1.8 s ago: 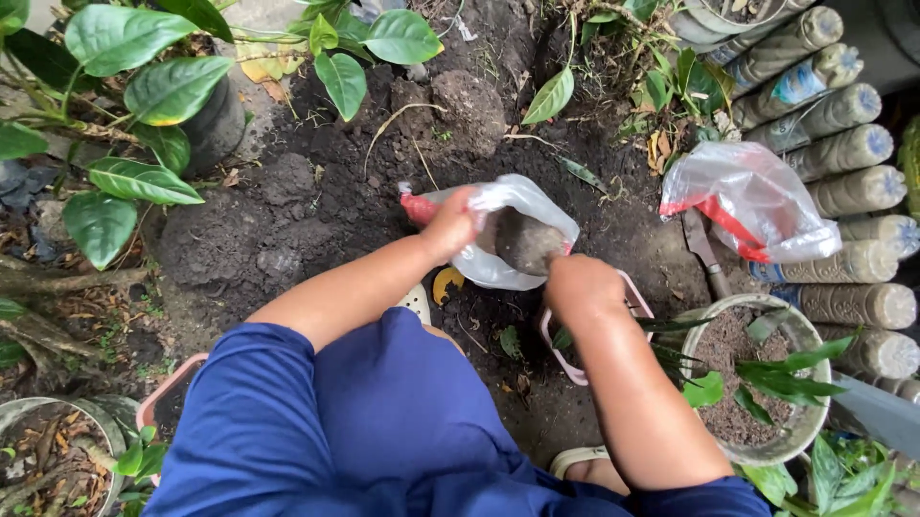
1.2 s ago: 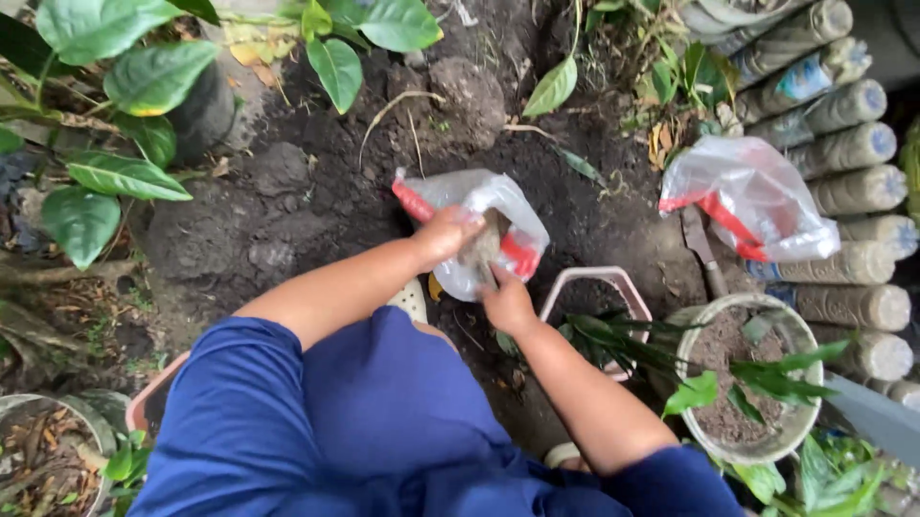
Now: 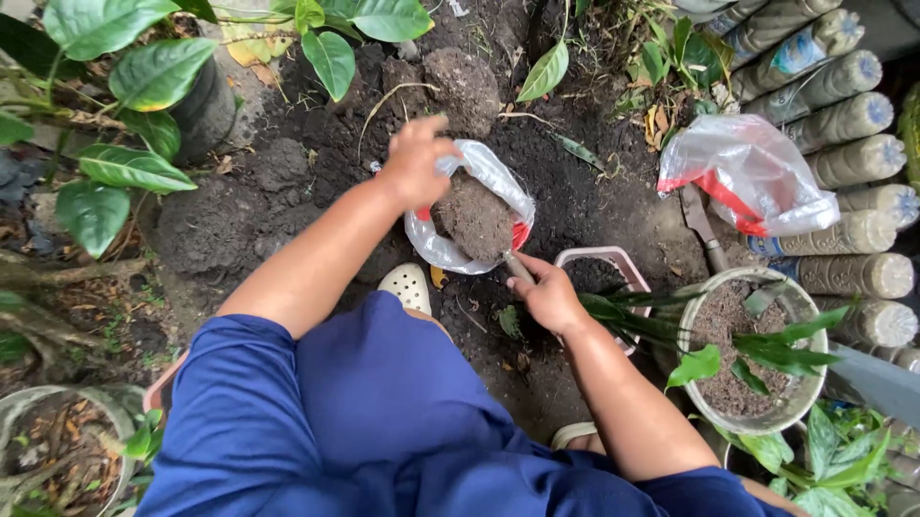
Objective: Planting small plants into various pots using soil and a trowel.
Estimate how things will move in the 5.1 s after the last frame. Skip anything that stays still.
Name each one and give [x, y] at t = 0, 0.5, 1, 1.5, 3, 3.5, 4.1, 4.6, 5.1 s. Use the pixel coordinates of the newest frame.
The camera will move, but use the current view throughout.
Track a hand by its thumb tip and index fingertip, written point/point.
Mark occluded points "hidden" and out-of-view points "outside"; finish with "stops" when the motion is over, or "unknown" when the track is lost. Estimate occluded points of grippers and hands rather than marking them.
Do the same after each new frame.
metal garden trowel: [486, 230] [501, 249] [584, 244] [768, 273] [649, 299] [700, 334] [659, 382] [683, 358] [691, 362]
pink hexagonal pot: [601, 296] [601, 296] [601, 296] [601, 296] [601, 296] [601, 296] [601, 296] [591, 317] [603, 318]
clear and red plastic bag of soil: [467, 208] [467, 208] [449, 207] [475, 227] stops
small dark green plant: [615, 312] [615, 312] [615, 312] [658, 338] [632, 340] [643, 335] [606, 308] [606, 308] [618, 313]
left hand: [436, 182]/[460, 166] [543, 130]/[554, 80] [468, 196]/[464, 181] [665, 373]/[656, 286] [620, 348]/[628, 329] [637, 342]/[641, 309] [545, 288]/[536, 284] [548, 308]/[558, 284] [625, 348]/[591, 295]
right hand: [509, 281]/[511, 253] [523, 296]/[525, 270] [613, 307]/[611, 274] [791, 351]/[792, 313] [690, 362]/[667, 323] [712, 377]/[702, 352] [698, 412]/[695, 394] [697, 389]/[690, 377] [710, 409]/[702, 389]

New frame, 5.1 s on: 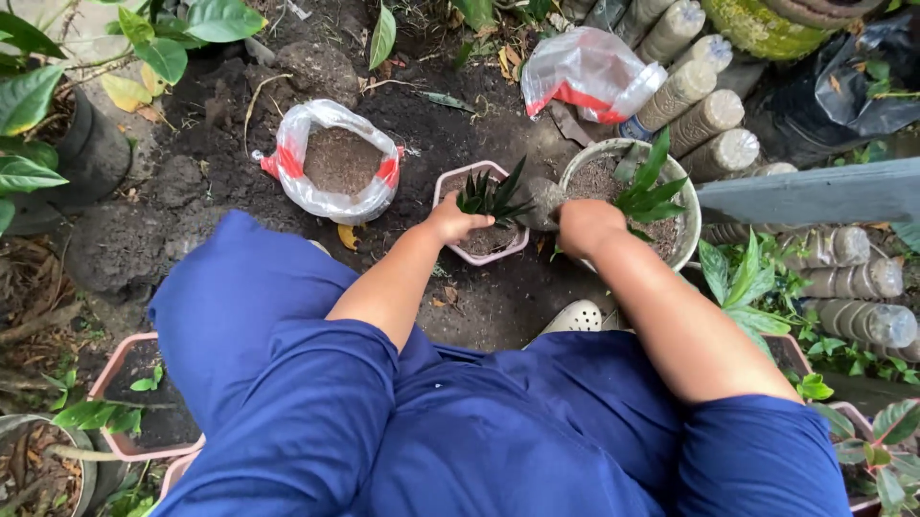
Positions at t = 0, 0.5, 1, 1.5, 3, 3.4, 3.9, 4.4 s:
metal garden trowel: [543, 205] [550, 199] [524, 226] [574, 200] [516, 173] [542, 186] [540, 216] [554, 199]
left hand: [493, 218]/[464, 191] [476, 235]/[447, 186] [485, 198]/[466, 179] [479, 177]/[443, 159] [493, 204]/[475, 177] [457, 231]/[448, 201] [456, 187]/[447, 181] [438, 150]/[438, 162]
right hand: [568, 237]/[563, 227] [578, 224]/[576, 222] [575, 252]/[555, 246] [638, 224]/[616, 218] [544, 183]/[548, 177] [574, 193]/[571, 184] [563, 221]/[573, 217] [586, 204]/[589, 193]

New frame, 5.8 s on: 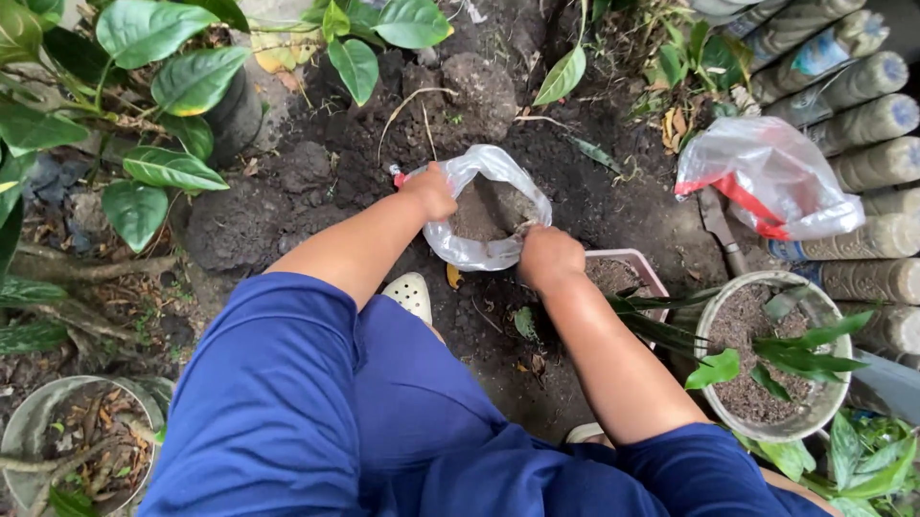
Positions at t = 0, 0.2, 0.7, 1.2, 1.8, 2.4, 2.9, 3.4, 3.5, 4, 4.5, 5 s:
metal garden trowel: [512, 214] [484, 224] [481, 232] [493, 232] [528, 264] [594, 398] [635, 390] [628, 363] [639, 367] [638, 364] [678, 378] [718, 345]
pink hexagonal pot: [618, 294] [618, 294] [618, 294] [618, 294] [618, 294] [618, 294] [618, 294] [618, 294] [618, 294] [618, 294] [618, 294] [610, 312]
small dark green plant: [644, 316] [644, 316] [644, 316] [644, 316] [644, 316] [644, 316] [641, 314] [641, 315] [644, 315] [656, 323] [655, 326] [667, 338]
left hand: [447, 208]/[429, 170] [448, 210]/[438, 182] [447, 206]/[443, 181] [473, 190]/[444, 154] [486, 168]/[477, 127] [538, 259]/[536, 241] [609, 328]/[590, 262] [610, 326]/[589, 280] [613, 324]/[594, 289] [617, 316]/[594, 295] [585, 330]/[583, 280] [568, 290]/[579, 273]
right hand: [535, 247]/[539, 238] [494, 268]/[504, 255] [469, 262]/[470, 262] [502, 280]/[502, 277] [549, 338]/[547, 322] [649, 492]/[632, 459] [683, 466]/[668, 436] [683, 378]/[671, 365] [697, 383]/[681, 364] [695, 385]/[689, 364] [731, 396]/[720, 378] [746, 393]/[738, 373]

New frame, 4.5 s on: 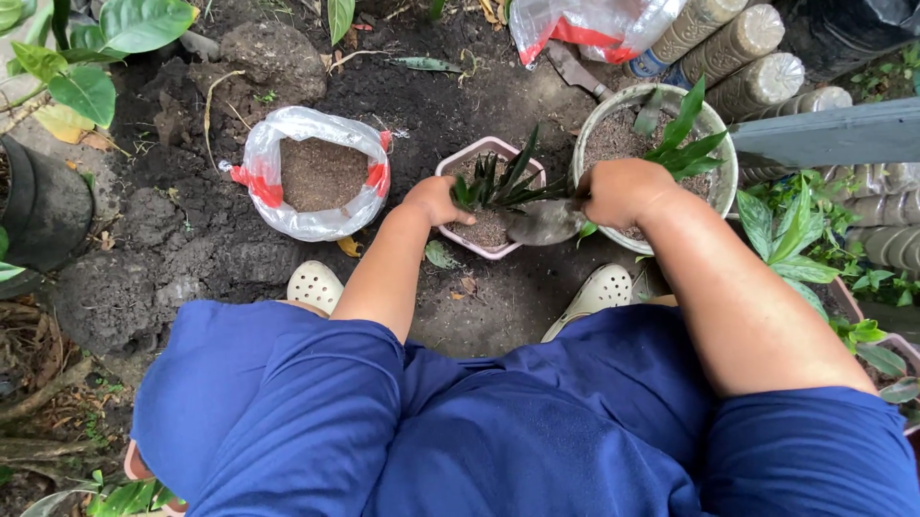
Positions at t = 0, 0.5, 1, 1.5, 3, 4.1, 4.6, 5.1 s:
metal garden trowel: [548, 221] [561, 173] [532, 243] [550, 221] [519, 142] [519, 115] [564, 142] [577, 199]
left hand: [470, 225]/[452, 181] [445, 198]/[447, 177] [448, 171]/[451, 161] [455, 173]/[452, 170] [453, 165]/[448, 172] [442, 188]/[441, 182] [436, 194]/[418, 189] [435, 240]/[419, 222]
right hand: [591, 212]/[584, 202] [598, 202]/[590, 189] [582, 230]/[579, 218] [592, 217]/[589, 198] [601, 173]/[561, 154] [592, 155]/[561, 142] [632, 176]/[611, 156] [622, 194]/[605, 176]

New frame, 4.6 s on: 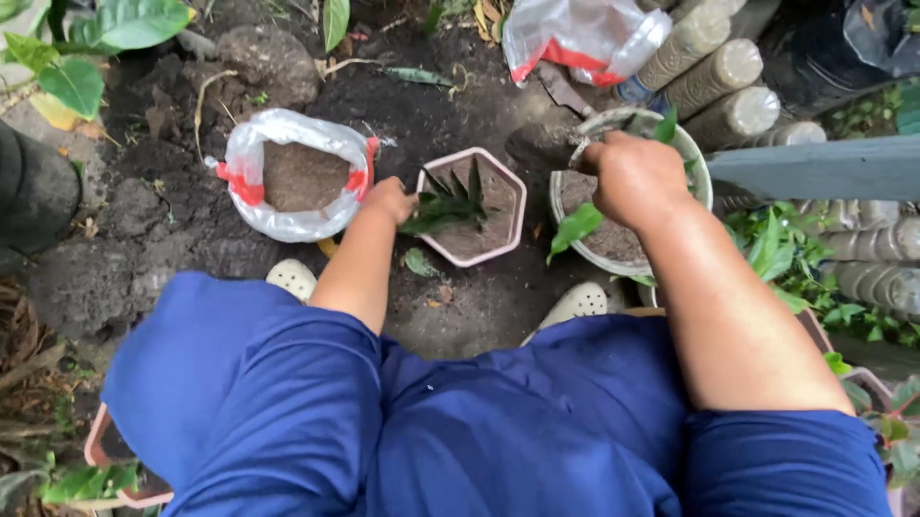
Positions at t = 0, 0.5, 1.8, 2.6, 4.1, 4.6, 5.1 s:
metal garden trowel: [546, 146] [556, 204] [532, 235] [550, 193] [545, 222] [564, 229] outside
pink hexagonal pot: [471, 207] [472, 203] [479, 213] [471, 212] [472, 212] [478, 202] [491, 221]
left hand: [422, 191]/[405, 184] [418, 236]/[403, 217] [428, 256]/[432, 236] [433, 250]/[442, 234] [439, 252]/[444, 239] [425, 241]/[426, 210] [477, 165]/[464, 157]
right hand: [611, 185]/[592, 164] [601, 203]/[586, 184] [571, 229]/[554, 209] [585, 209]/[578, 188] [576, 214]/[584, 201] [606, 214]/[607, 197] [708, 121]/[717, 83]

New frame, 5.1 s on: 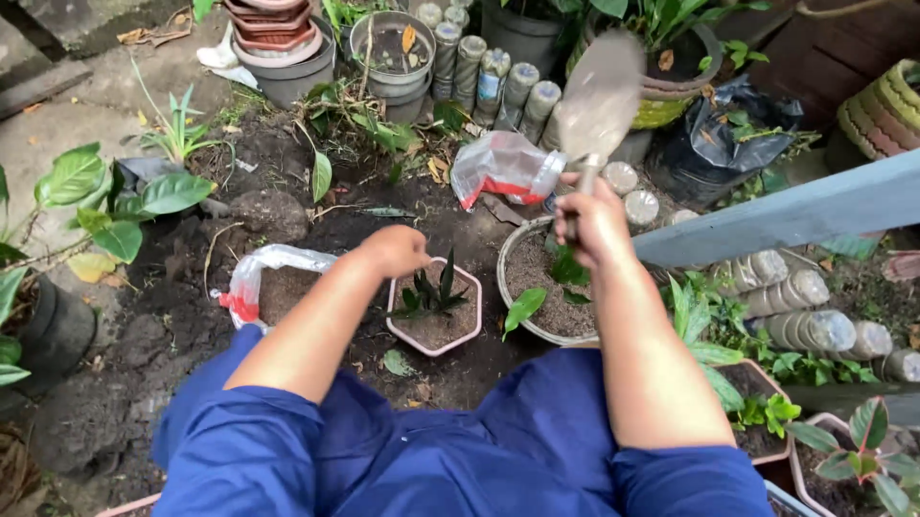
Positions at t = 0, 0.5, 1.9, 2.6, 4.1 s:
metal garden trowel: [597, 115] [529, 172] [566, 247] [524, 226] [539, 270]
left hand: [427, 264]/[417, 261] [373, 260]/[384, 265] [438, 233]/[432, 232] [420, 206]/[394, 185] [405, 231]/[419, 211]
right hand: [563, 200]/[563, 178] [539, 222]/[550, 208] [599, 263]/[595, 250] [568, 254]/[561, 234] [569, 279]/[566, 275]

